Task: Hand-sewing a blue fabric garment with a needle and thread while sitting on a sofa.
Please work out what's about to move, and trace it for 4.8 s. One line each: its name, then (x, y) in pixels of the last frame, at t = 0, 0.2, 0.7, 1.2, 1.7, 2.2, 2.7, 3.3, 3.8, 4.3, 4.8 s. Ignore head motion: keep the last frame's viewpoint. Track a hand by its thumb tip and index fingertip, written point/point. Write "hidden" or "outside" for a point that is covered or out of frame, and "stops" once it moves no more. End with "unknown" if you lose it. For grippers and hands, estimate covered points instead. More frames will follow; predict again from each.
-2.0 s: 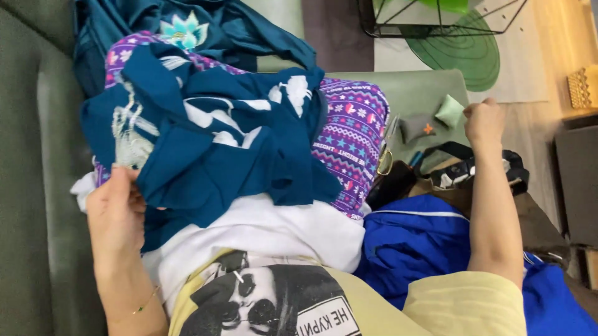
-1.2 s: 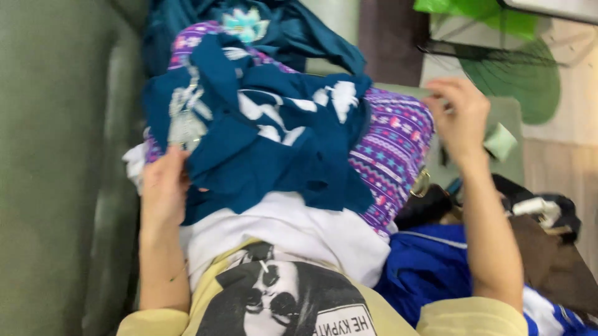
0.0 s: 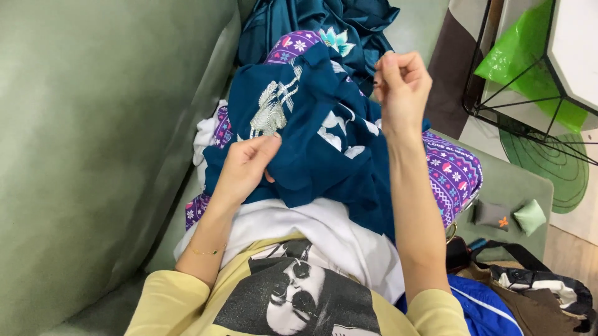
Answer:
teal garment with white embroidery: (308, 140) (309, 140) (310, 143) (312, 142) (325, 143) (313, 129) (318, 130) (322, 134) (327, 128) stops
left hand: (278, 138)/(283, 165) (276, 138)/(278, 166) (271, 135)/(290, 154) (270, 134)/(287, 156) (264, 120)/(254, 132) outside (318, 165)/(331, 168) (321, 147)/(325, 146) (320, 140)/(324, 143) stops
right hand: (387, 53)/(386, 67) (433, 36)/(428, 50) (510, 8)/(501, 20) (532, 3)/(522, 12) (532, 13)/(524, 12) (325, 171)/(342, 147) (344, 180)/(351, 168) (373, 166)/(359, 159) (355, 144)/(352, 139) (346, 145)/(343, 143) (371, 157)/(363, 164)

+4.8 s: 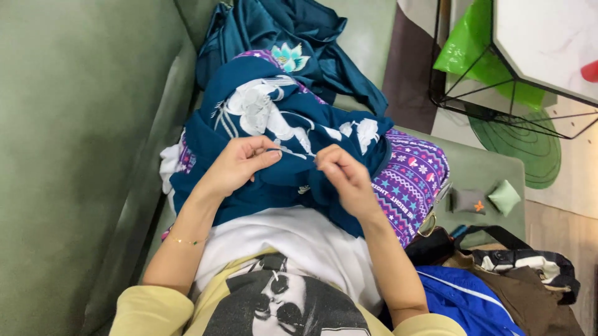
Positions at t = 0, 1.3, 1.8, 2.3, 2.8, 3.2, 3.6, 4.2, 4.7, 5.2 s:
teal garment with white embroidery: (285, 140) (292, 147) (291, 145) (287, 143) (276, 141) (276, 152) (287, 159) (278, 153) (272, 152) (286, 153)
left hand: (277, 154)/(282, 156) (277, 126)/(264, 116) (316, 143)/(322, 139) (295, 163)/(299, 168) (314, 162)/(314, 167) (251, 142)/(265, 141) (187, 135)/(194, 130) (227, 150)/(229, 145) (246, 165)/(249, 165) (217, 164)/(218, 160)

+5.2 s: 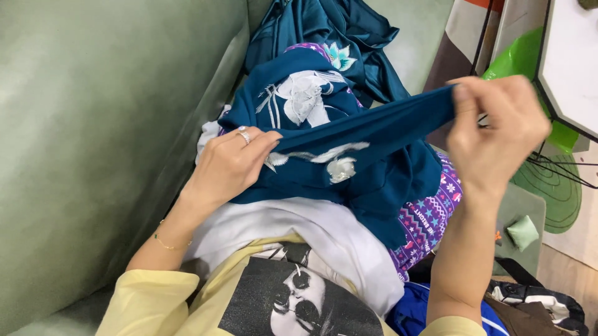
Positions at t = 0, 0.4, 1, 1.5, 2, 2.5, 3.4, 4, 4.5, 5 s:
teal garment with white embroidery: (332, 145) (334, 138) (333, 146) (325, 150) (323, 148) (315, 151) (319, 149) stops
gold-handled scissors: hidden hidden hidden hidden hidden hidden (460, 195) (270, 174) (466, 232) (446, 238)
left hand: (274, 141)/(276, 138) (239, 156)/(244, 151) (233, 134)/(235, 132) (224, 129)/(219, 140) (208, 120)/(203, 134) (231, 112)/(228, 125) (176, 104)/(178, 86) (189, 116)/(189, 96) (266, 124)/(272, 109) (362, 180)/(370, 147)

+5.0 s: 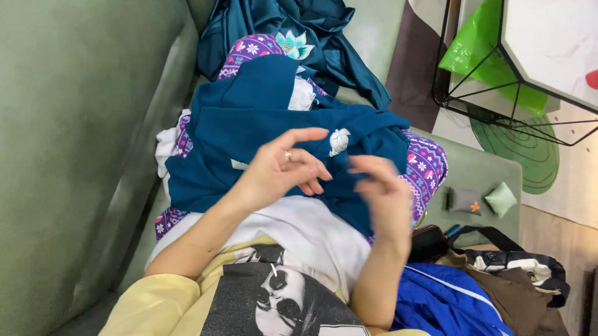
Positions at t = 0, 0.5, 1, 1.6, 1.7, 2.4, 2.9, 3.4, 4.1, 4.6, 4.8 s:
teal garment with white embroidery: (280, 135) (280, 135) (280, 135) (287, 141) (287, 140) (300, 147) (335, 153) (298, 123) (294, 147) (294, 134) (311, 104)
left hand: (319, 171)/(326, 135) (312, 165)/(317, 132) (244, 143)/(242, 126) (207, 108)/(219, 102) (201, 115)/(208, 98) (264, 136)/(268, 134) (328, 82)/(357, 78) outside (305, 95)/(309, 86) (269, 44)/(285, 33) outside
right hand: (353, 178)/(356, 161) (387, 152)/(383, 159) (593, 231)/(597, 227) (333, 152)/(335, 151) (270, 160)/(273, 138) (408, 179)/(420, 178) (555, 249)/(574, 217) (463, 136)/(515, 136) (318, 119)/(341, 78) (437, 91)/(426, 88) (461, 107)/(449, 102)

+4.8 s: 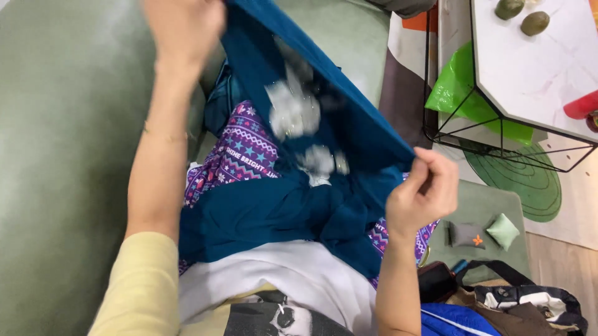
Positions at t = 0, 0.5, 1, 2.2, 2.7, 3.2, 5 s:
teal garment with white embroidery: (304, 154) (278, 159) (272, 164) (280, 187) (278, 194) (274, 181) (272, 170)
left hand: (218, 20)/outside (142, 88)/(151, 75) (250, 115)/(260, 114) (274, 141)/(280, 140) (253, 136)/(228, 140) (220, 52)/(209, 61) unknown
right hand: (428, 157)/(417, 153) (305, 203)/(301, 198) (254, 145)/(269, 111) (286, 193)/(290, 170) (351, 191)/(347, 210) (381, 204)/(379, 224) (343, 188)/(339, 182)

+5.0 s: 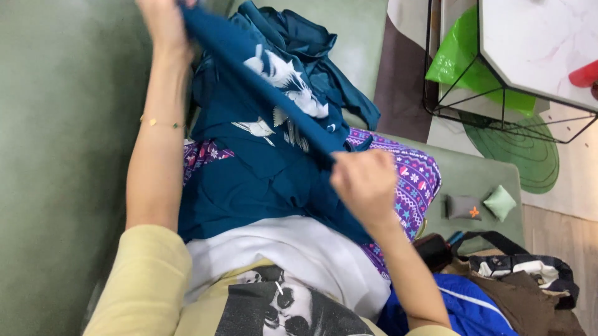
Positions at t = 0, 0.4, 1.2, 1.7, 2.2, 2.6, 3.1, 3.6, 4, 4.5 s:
teal garment with white embroidery: (266, 145) (268, 156) (293, 144) stops
sewing needle: hidden hidden hidden hidden hidden hidden (416, 199) (392, 206) (394, 214) (387, 200)
right hand: (341, 162)/(336, 156) (299, 202)/(297, 197) (433, 173)/(431, 168) (493, 215)/(490, 216) (490, 204)/(493, 205) (506, 204)/(505, 204) (415, 198)/(427, 195) (544, 237)/(555, 235) (482, 232)/(488, 237) (484, 226)/(487, 233)

